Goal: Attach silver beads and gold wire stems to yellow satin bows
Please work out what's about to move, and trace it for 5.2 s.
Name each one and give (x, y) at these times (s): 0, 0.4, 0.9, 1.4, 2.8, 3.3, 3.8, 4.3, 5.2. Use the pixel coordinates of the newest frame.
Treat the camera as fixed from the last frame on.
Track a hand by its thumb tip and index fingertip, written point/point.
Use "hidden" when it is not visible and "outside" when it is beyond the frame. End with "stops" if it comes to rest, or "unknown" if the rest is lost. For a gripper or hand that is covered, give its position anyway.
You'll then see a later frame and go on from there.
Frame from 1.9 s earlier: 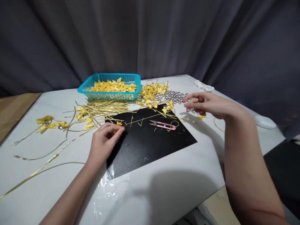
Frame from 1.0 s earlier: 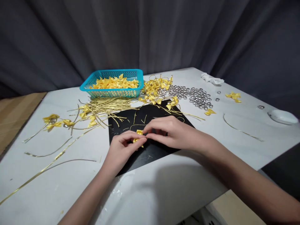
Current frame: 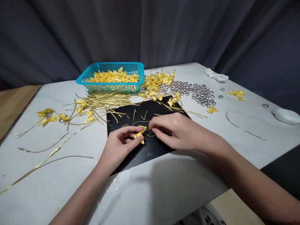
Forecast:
yellow satin bow: (140, 134) (141, 135) (141, 134) (142, 134) (139, 138) (138, 134) (137, 133) (137, 139) (139, 140)
left hand: (145, 137)/(143, 131) (146, 139)/(144, 130) (146, 141)/(146, 130) (146, 141)/(146, 130) (145, 141)/(146, 134) (143, 135)/(137, 121) (140, 132)/(139, 126) (138, 138)/(137, 123) (139, 141)/(136, 119)
right hand: (156, 129)/(153, 134) (153, 132)/(151, 138) (154, 132)/(151, 137) (155, 131)/(151, 136) (148, 142)/(143, 140) (147, 138)/(143, 140) (146, 139)/(141, 139) (147, 142)/(135, 136) (149, 144)/(137, 139)

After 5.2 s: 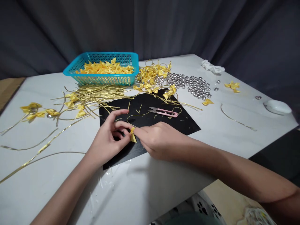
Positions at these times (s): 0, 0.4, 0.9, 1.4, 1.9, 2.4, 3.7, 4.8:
right hand: (143, 138)/(131, 133) (142, 137)/(130, 131) (141, 136)/(132, 133) (141, 134)/(137, 135) (142, 133)/(139, 135) (142, 134)/(140, 136) (143, 134)/(140, 136) (142, 135)/(142, 139)

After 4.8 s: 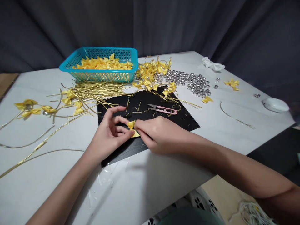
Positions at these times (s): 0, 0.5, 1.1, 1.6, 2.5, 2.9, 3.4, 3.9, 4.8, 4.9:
yellow satin bow: (133, 129) (132, 130) (130, 124) (130, 135) (132, 135) (129, 132) (133, 130) (124, 117) (132, 124) (132, 123)
thin gold thread with needle: (138, 112) (137, 112) (136, 111) (139, 110) (136, 109) (136, 110) (135, 111) (137, 127) (136, 131) (137, 132)
left hand: (135, 131)/(126, 110) (134, 130)/(127, 112) (129, 134)/(118, 131) unknown
right hand: (141, 132)/(141, 136) (139, 134)/(136, 135) (136, 127)/(136, 129) (136, 136)/(134, 137) (140, 138)/(131, 145) (134, 133)/(132, 133) (135, 131)/(128, 133) (146, 113)/(141, 116) (137, 116)/(133, 119) (138, 116)/(130, 116)

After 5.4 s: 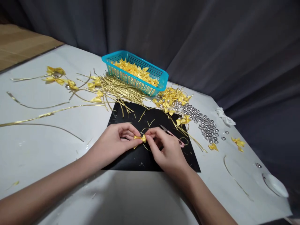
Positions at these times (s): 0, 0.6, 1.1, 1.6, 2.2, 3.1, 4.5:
yellow satin bow: (140, 139) (139, 130) (141, 134) (140, 134) (140, 135) (140, 135) (140, 137)
thin gold thread with needle: (146, 148) (153, 141) (155, 129) stops
left hand: (145, 139)/(140, 139) (140, 127)/(139, 127) (142, 132)/(141, 137) (141, 133)/(140, 136) (141, 133)/(141, 136) (141, 133)/(141, 136) (141, 136)/(141, 139)
right hand: (147, 137)/(143, 135) (160, 131)/(154, 128) (153, 139)/(146, 135) (151, 139)/(146, 143) (149, 140)/(146, 144) (149, 140)/(145, 142) (150, 143)/(146, 148)

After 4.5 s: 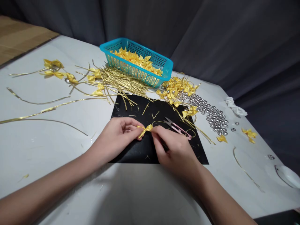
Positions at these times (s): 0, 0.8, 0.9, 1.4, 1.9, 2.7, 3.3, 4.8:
yellow satin bow: (145, 130) (153, 128) (155, 130) (156, 129) (155, 130) (146, 127) stops
thin gold thread with needle: (158, 121) (165, 122) (165, 122) (165, 122) (165, 121) (160, 121) stops
left hand: (146, 129)/(146, 132) (147, 130)/(151, 131) (148, 135)/(154, 134) (146, 139)/(160, 140) (146, 144)/(157, 148) (146, 125)/(145, 125) stops
right hand: (156, 136)/(151, 141) (155, 137)/(150, 132) (156, 139)/(151, 134) (156, 138)/(150, 134) (153, 142)/(146, 136) (156, 138)/(151, 142) (156, 138)/(152, 143) (156, 138)/(149, 139)

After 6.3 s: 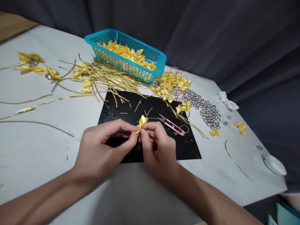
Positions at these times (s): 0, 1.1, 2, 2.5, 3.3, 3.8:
yellow satin bow: (141, 124) (139, 129) (145, 133) (145, 131) (138, 133) (139, 138)
thin gold thread with needle: (153, 118) (145, 147) (164, 126) (166, 131) (169, 139) (166, 112)
left hand: (135, 133)/(140, 133) (135, 136)/(140, 139) (137, 140)/(141, 144) (136, 137)/(141, 140) (142, 139)/(148, 125) (140, 120)/(131, 142)
right hand: (142, 133)/(140, 131) (144, 128)/(140, 131) (210, 107)/(204, 112) unknown

